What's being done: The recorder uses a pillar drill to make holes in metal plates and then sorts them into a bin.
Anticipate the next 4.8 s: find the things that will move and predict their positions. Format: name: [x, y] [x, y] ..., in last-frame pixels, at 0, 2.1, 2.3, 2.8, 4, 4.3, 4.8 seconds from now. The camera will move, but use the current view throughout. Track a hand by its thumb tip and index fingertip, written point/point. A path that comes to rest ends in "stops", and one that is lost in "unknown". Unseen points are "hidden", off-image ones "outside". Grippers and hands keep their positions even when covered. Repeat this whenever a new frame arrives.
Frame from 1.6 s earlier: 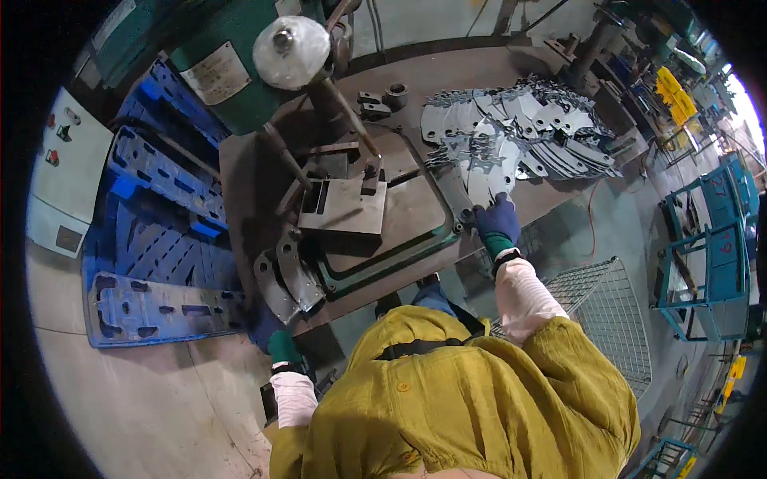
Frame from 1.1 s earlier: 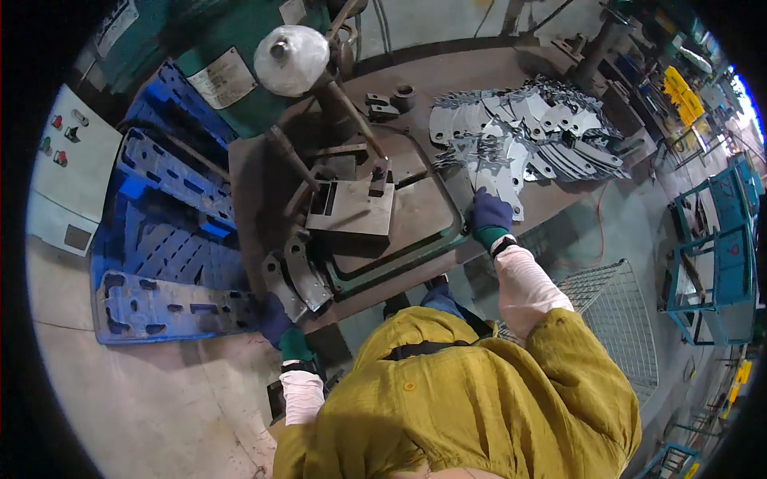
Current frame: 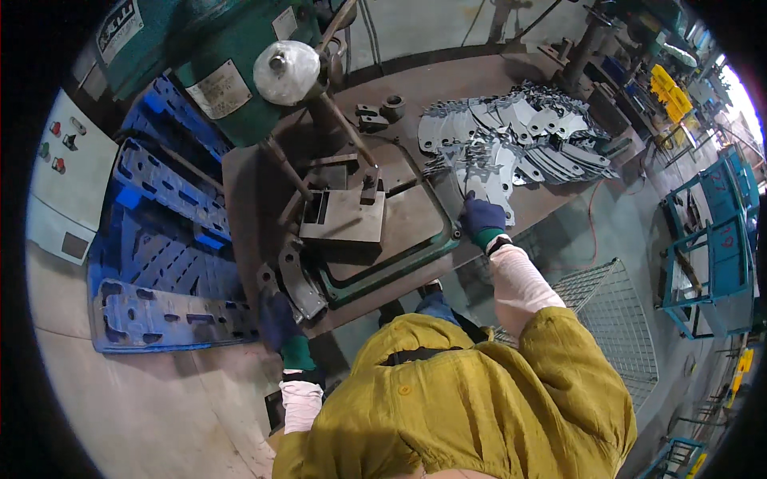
drill feed handle with wrapped grip: [288, 72] [288, 72] [288, 72] [389, 35] [370, 114] stops
curved metal plate: [477, 186] [344, 244] [332, 241] [322, 222] stops
left hand: [277, 295]/[267, 289] [346, 284]/[343, 266] [337, 270]/[335, 256] [330, 237]/[333, 238] [333, 236]/[334, 245] [332, 242]/[322, 245] [325, 234]/[321, 243]
right hand: [469, 206]/[473, 198] [365, 209]/[349, 183] [357, 177]/[348, 166] [331, 23]/[273, 70] [348, 159]/[346, 144] [347, 157]/[346, 143] [353, 136]/[353, 119]

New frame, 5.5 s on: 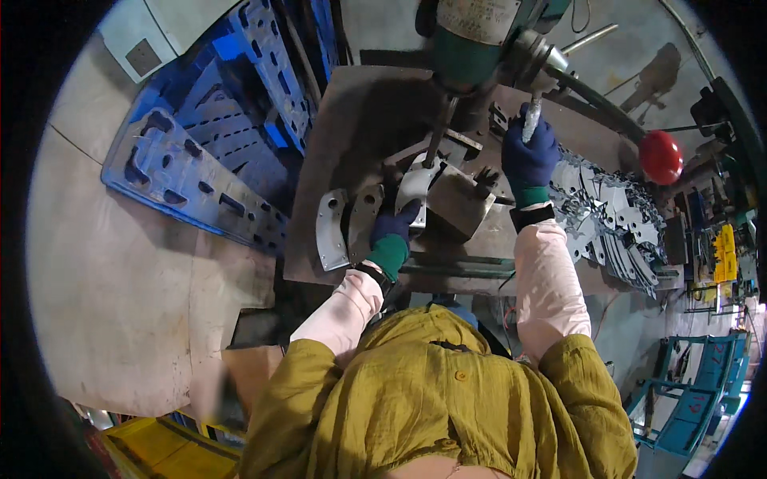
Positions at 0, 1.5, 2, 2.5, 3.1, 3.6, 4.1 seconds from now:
drill feed handle with wrapped grip: [531, 120] hidden [611, 93] stops
curved metal plate: [413, 188] [435, 190] [446, 200] [444, 198] [424, 184] stops
curved metal plate: hidden hidden hidden hidden hidden [565, 252] [538, 248]
left hand: [418, 198]/[403, 196] [436, 213]/[437, 214] [446, 220]/[445, 221] [447, 222]/[438, 210] [432, 204]/[425, 193] [412, 197]/[412, 208] [417, 199]/[418, 211]
right hand: [515, 124]/[526, 110] [391, 94]/[393, 43] [492, 43]/[505, 27] [468, 47]/[476, 27] [441, 272]/[447, 247] [550, 267]/[569, 269] [535, 283]/[532, 273]

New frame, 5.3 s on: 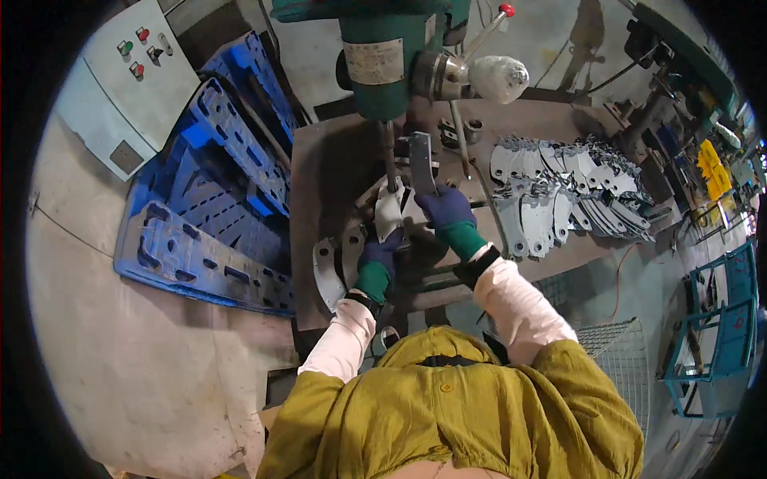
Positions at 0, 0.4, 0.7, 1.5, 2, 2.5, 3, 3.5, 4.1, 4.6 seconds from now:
drill feed handle with wrapped grip: [485, 77] [485, 77] [485, 77] [485, 77] [488, 81] [480, 80] [488, 82] [489, 78] [497, 77] [509, 73]
curved metal plate: [422, 165] [428, 192] [495, 235] [473, 229] stops
left hand: [392, 232]/[398, 232] [399, 245]/[401, 241] [391, 235]/[397, 243] [286, 164]/[294, 137] [387, 51]/[393, 40] [399, 41]/[405, 36] [404, 33]/[406, 31] [368, 74]/[370, 65] [354, 247]/[356, 241] [403, 228]/[403, 233]
right hand: [417, 200]/[425, 201] [431, 230]/[435, 224] [487, 264]/[487, 257] [554, 171]/[549, 152] [533, 60]/[540, 16] [495, 69]/[524, 8] [513, 59]/[526, 9] [577, 23]/[524, 8] [514, 58]/[442, 77] [498, 48]/[446, 64]

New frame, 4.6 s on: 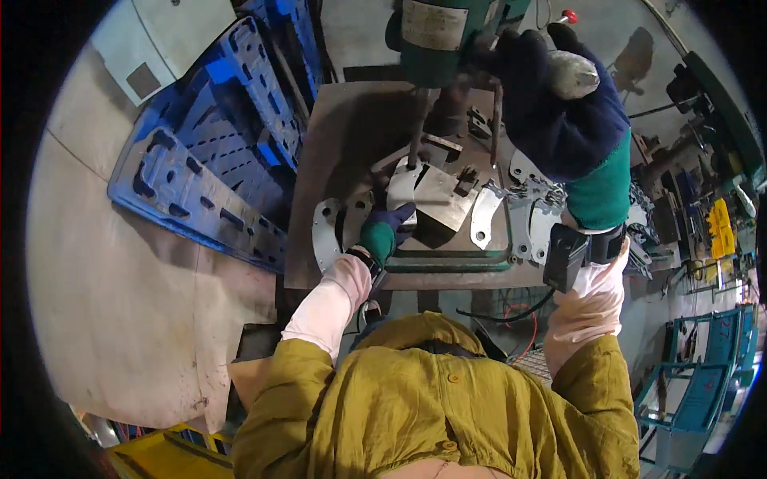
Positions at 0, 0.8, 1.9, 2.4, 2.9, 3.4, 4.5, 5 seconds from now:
drill feed handle with wrapped grip: [568, 73] [493, 132] [496, 123] [498, 126] [495, 122] [492, 118] [527, 93] [511, 143]
left hand: [410, 205]/[409, 210] [411, 202]/[405, 207] [407, 205]/[402, 216] [407, 213]/[396, 218] [404, 210]/[392, 219] [403, 210]/[394, 223] [413, 202]/[392, 201] [402, 198]/[402, 207]
right hand: [561, 47]/[506, 47] [468, 167]/[461, 150] [470, 151]/[470, 145] [473, 150]/[471, 141] [477, 143]/[480, 133] [474, 133]/[481, 124] [503, 103]/[510, 91] [508, 110]/[470, 113]

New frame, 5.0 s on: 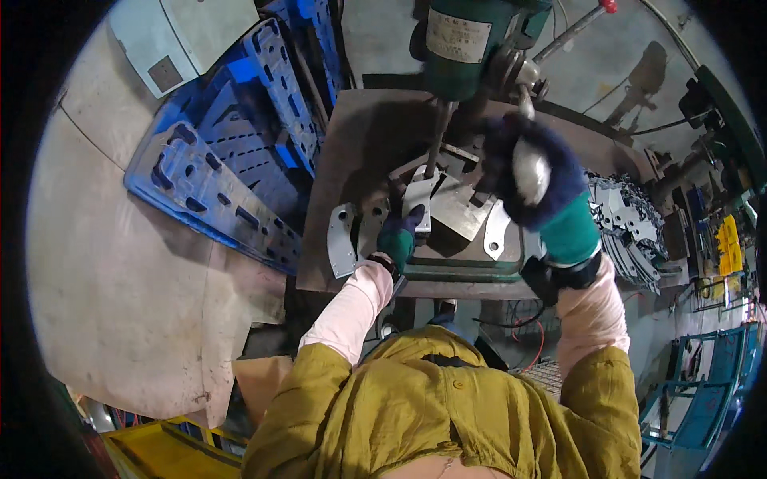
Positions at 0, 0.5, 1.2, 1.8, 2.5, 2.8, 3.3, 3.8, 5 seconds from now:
drill feed handle with wrapped grip: [530, 156] [580, 88] [580, 88] [580, 88] [572, 89] [582, 93] [534, 157] [514, 142] [519, 134]
curved metal plate: [418, 199] [400, 227] [343, 236] stops
curved metal plate: [495, 230] [495, 230] [501, 222] [502, 239] [416, 208] [421, 199] stops
left hand: [420, 205]/[419, 214] [385, 250]/[382, 250] [344, 256]/[322, 250] [391, 256]/[372, 232] [408, 224]/[405, 222] [425, 208]/[417, 215] [424, 211]/[422, 213] [427, 209]/[415, 220] [424, 212]/[416, 212]
right hand: [527, 124]/[492, 125] [562, 98]/[519, 100] [485, 266]/[496, 234] [525, 239]/[526, 224] [565, 94]/[515, 89] [560, 61]/[510, 55] [537, 124]/[497, 109] [487, 164]/[481, 153] [506, 139]/[511, 130]

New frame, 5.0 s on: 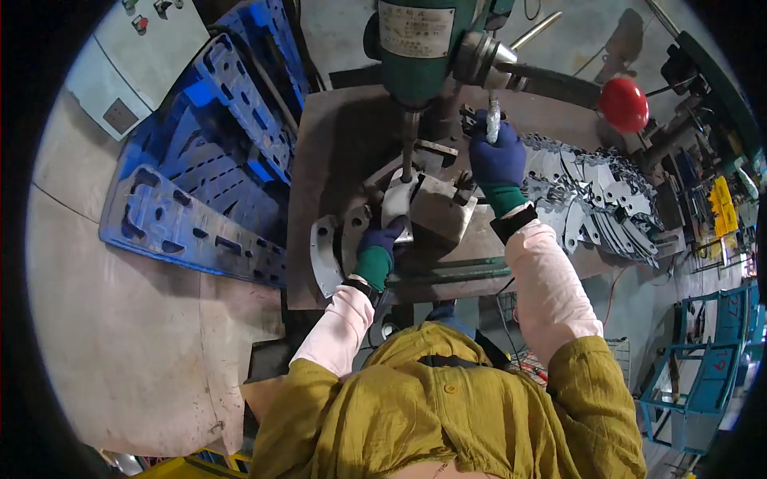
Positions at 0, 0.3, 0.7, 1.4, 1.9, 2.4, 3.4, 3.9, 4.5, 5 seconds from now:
drill feed handle with wrapped grip: [494, 120] [497, 120] [517, 94] [478, 120] [558, 62] [496, 55] stops
curved metal plate: [397, 201] [397, 202] [405, 200] [388, 201] [396, 209] [318, 257] [313, 253] [325, 254] stops
curved metal plate: hidden hidden hidden hidden hidden hidden [535, 224] [526, 222] [440, 296] [403, 222]
left hand: [402, 216]/[394, 215] [399, 220]/[393, 214] [400, 221]/[394, 221] [391, 215]/[381, 224] [393, 218]/[394, 220] [314, 273]/[307, 271] [319, 285]/[301, 276] [299, 265]/[281, 261] [428, 287]/[445, 288] [394, 263]/[394, 247]
right hand: [479, 129]/[483, 118] [479, 128]/[485, 113] [490, 101]/[501, 87] [459, 161]/[453, 156] [539, 49]/[487, 44] [545, 205]/[523, 210] [524, 248]/[532, 255] [534, 243]/[536, 246] [504, 263]/[490, 250] [574, 96]/[491, 104]

